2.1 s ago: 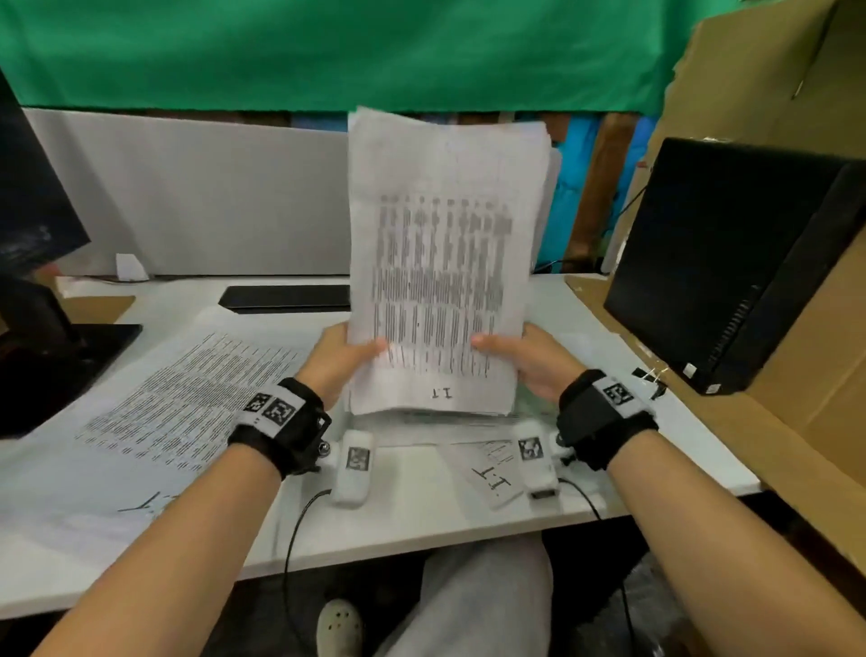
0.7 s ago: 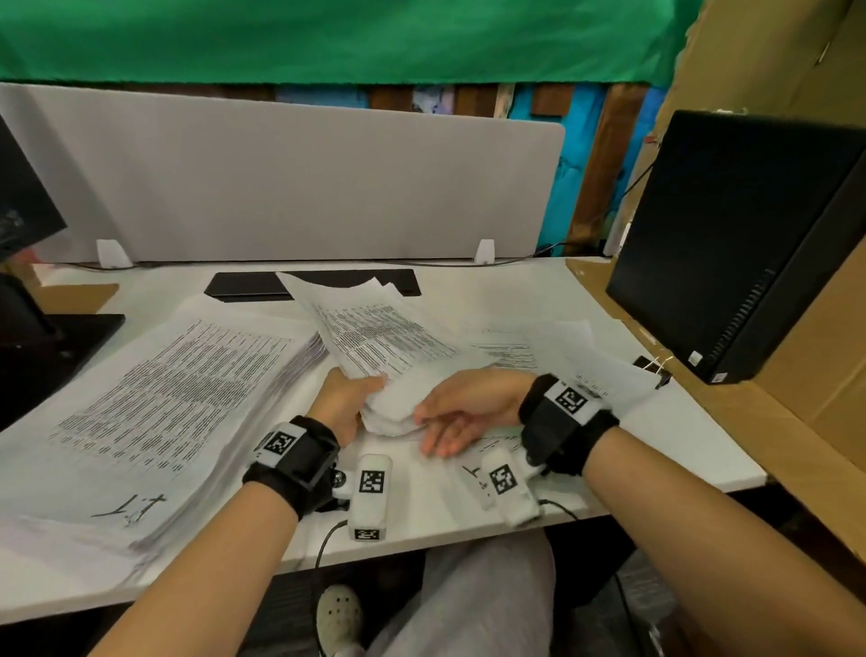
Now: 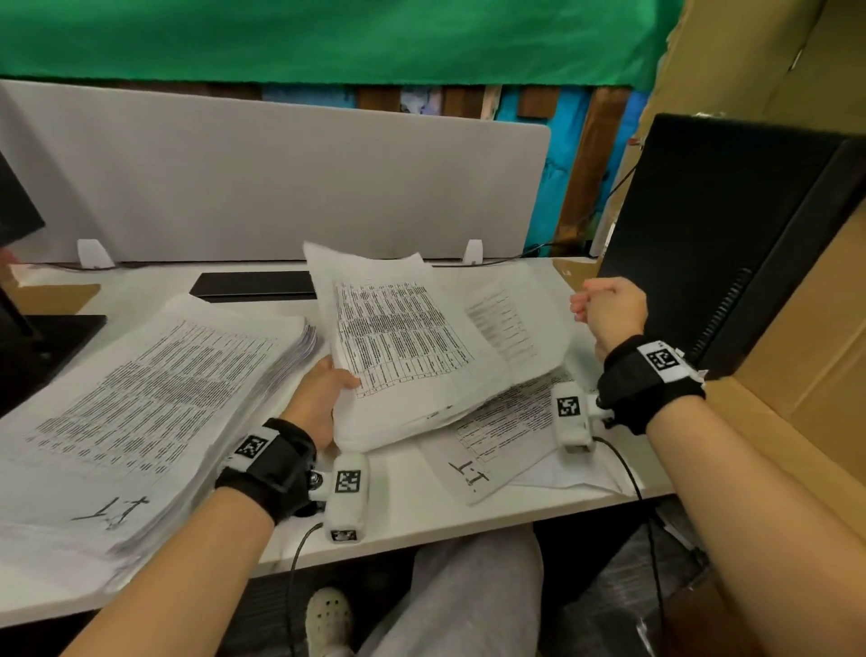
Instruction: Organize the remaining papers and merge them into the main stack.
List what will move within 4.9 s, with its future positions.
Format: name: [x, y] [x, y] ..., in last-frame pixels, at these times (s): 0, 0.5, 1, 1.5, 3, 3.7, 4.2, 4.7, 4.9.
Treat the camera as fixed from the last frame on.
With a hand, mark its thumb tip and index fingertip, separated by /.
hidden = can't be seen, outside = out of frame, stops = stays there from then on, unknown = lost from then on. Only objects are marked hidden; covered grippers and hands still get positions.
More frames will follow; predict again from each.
sheaf of printed papers: [399, 341] [353, 318] [383, 351] [377, 361] [403, 356] [444, 369] [449, 302] [449, 271] [474, 241]
single printed sheet: [507, 322] [480, 372] [525, 254] [382, 350] hidden hidden hidden hidden hidden
loose printed sheets marked I.T.: [507, 423] [507, 423] [507, 423] [507, 423] [497, 404] [458, 459] hidden hidden hidden
left hand: [357, 387]/[364, 357] [308, 368]/[320, 351] [333, 386]/[335, 381] [350, 384]/[322, 352] [375, 393]/[378, 383] [381, 374]/[381, 370] [391, 314]/[380, 328] [385, 159]/[366, 151] [451, 139]/[450, 121]
right hand: [597, 297]/[583, 288] [509, 364]/[524, 357] [537, 312]/[540, 302] [423, 389]/[424, 395] [538, 365]/[526, 385] [524, 376]/[520, 388] [499, 344]/[494, 317] [516, 209]/[529, 181] [511, 152]/[512, 130]

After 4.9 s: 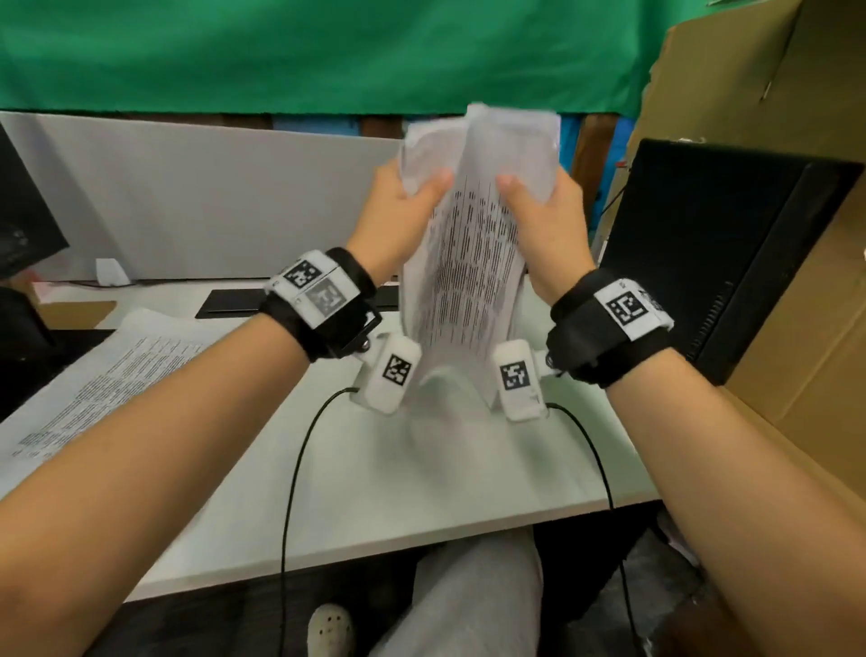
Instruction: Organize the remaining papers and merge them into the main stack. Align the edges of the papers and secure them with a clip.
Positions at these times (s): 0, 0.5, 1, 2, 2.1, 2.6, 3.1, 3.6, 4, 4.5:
sheaf of printed papers: [470, 257] [466, 256] [440, 317] [408, 286] [399, 264] [389, 313] [290, 301] [285, 372] hidden hidden
thick stack of printed papers: [101, 400] [101, 400] [101, 400] [101, 400] [101, 400] [150, 417] [209, 414] [277, 395] [281, 347] [292, 245]
left hand: [448, 167]/[447, 151] [413, 310]/[406, 300] [371, 337]/[370, 350] [374, 267]/[357, 250] [354, 254]/[342, 238] [124, 355]/[99, 361] [154, 444]/[113, 416] [214, 407]/[227, 395] [229, 371]/[222, 346] [231, 225]/[220, 204]
right hand: [502, 178]/[503, 159] [477, 308]/[483, 296] [476, 353]/[476, 348] [420, 292]/[437, 266] [426, 266]/[445, 254] [412, 347]/[410, 340] [335, 326]/[328, 329] [322, 375]/[351, 363] [351, 335]/[372, 351] [368, 268]/[388, 231]

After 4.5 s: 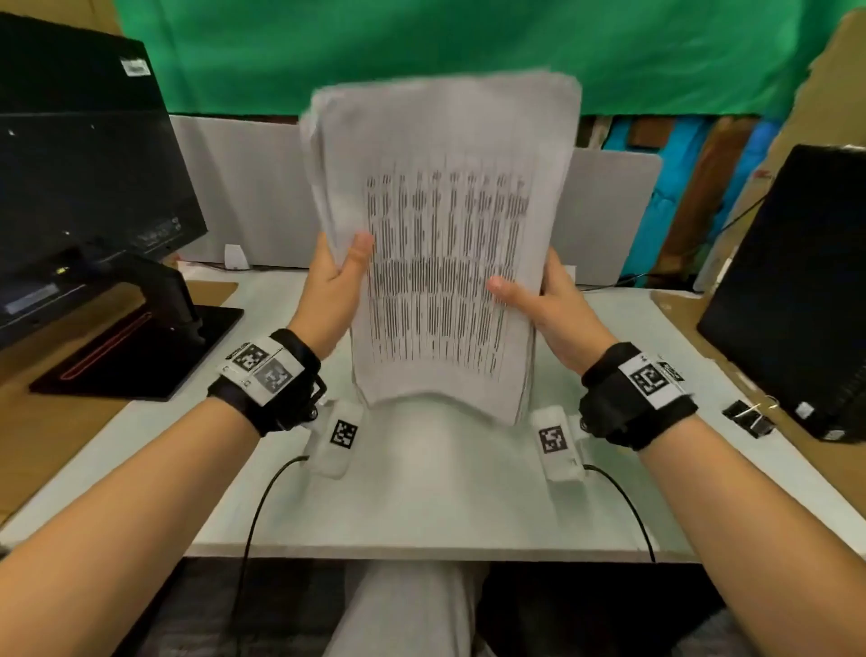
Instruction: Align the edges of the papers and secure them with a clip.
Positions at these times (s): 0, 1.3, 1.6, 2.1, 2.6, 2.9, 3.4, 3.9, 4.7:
thick stack of printed papers: [440, 251] [452, 289] [478, 263] [432, 304] [434, 337] [435, 347] [428, 352] [436, 329] [449, 319]
left hand: [369, 225]/[355, 204] [409, 274]/[401, 260] [398, 329]/[398, 344] [296, 275]/[296, 244] [311, 316]/[313, 284] [299, 328]/[316, 291] [302, 327]/[319, 302] [321, 294]/[326, 299] [337, 303]/[345, 310]
right hand: [489, 274]/[506, 237] [486, 255]/[510, 231] [525, 245]/[551, 231] [545, 329]/[542, 307] [538, 320]/[527, 304] [532, 347]/[523, 320] [545, 365]/[530, 340] [527, 317]/[524, 293] [536, 310]/[525, 304]

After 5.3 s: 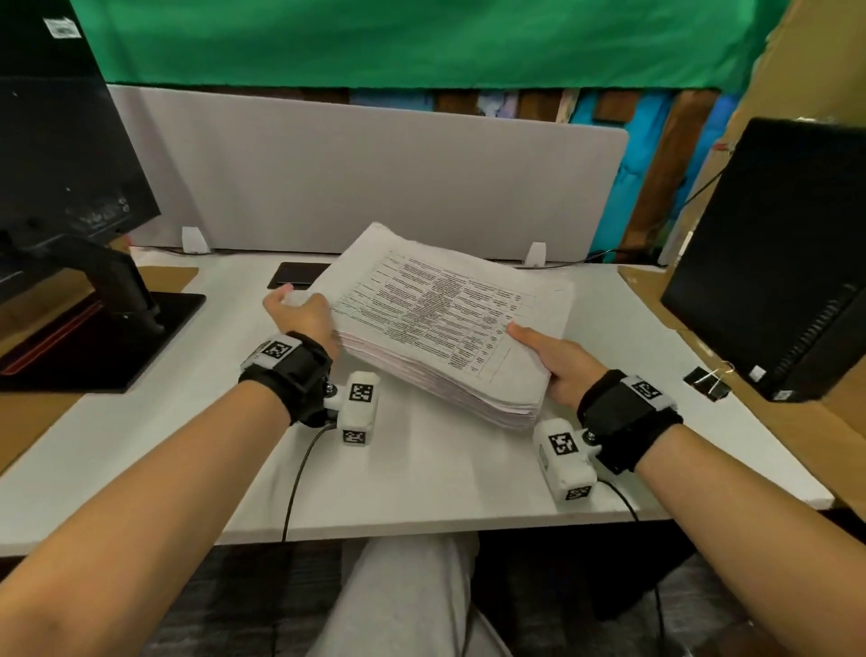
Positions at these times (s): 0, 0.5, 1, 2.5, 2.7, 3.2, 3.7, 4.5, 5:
thick stack of printed papers: [436, 318] [470, 391] [517, 433] [459, 435] [463, 437] [466, 425] [460, 419] [461, 425] [475, 411]
black binder clip: [706, 383] [709, 384] hidden [440, 271] [470, 273] [494, 253] [403, 308] [435, 307] [478, 273]
left hand: [319, 302]/[291, 288] [368, 338]/[372, 323] [417, 355]/[413, 343] [395, 338]/[388, 329] [395, 334]/[390, 328] [379, 329]/[399, 327] [403, 311]/[407, 329] [401, 323]/[412, 316] [403, 299]/[421, 275]
right hand: [506, 329]/[500, 326] [707, 368]/[728, 372] [604, 351]/[616, 361] [446, 282]/[446, 281] [486, 280]/[481, 280] [508, 266]/[507, 265] [416, 271]/[414, 293] [452, 285]/[443, 297] [510, 233]/[504, 257]

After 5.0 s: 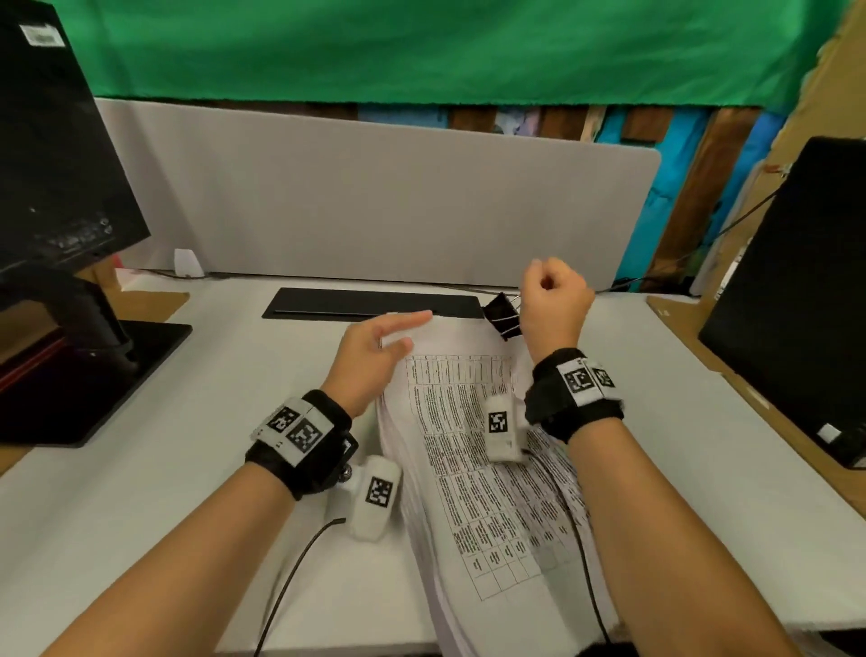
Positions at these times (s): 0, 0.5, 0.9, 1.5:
thick stack of printed papers: [494, 481] [548, 469] [577, 467] [500, 336]
black binder clip: [502, 317] [558, 239] [627, 218] [527, 102]
left hand: [410, 341]/[431, 313] [468, 276]/[523, 245] [504, 233]/[585, 197] [392, 132]/[429, 44]
right hand: [536, 265]/[530, 293] [596, 134]/[613, 191] [642, 32]/[696, 102] [604, 290]/[613, 269]

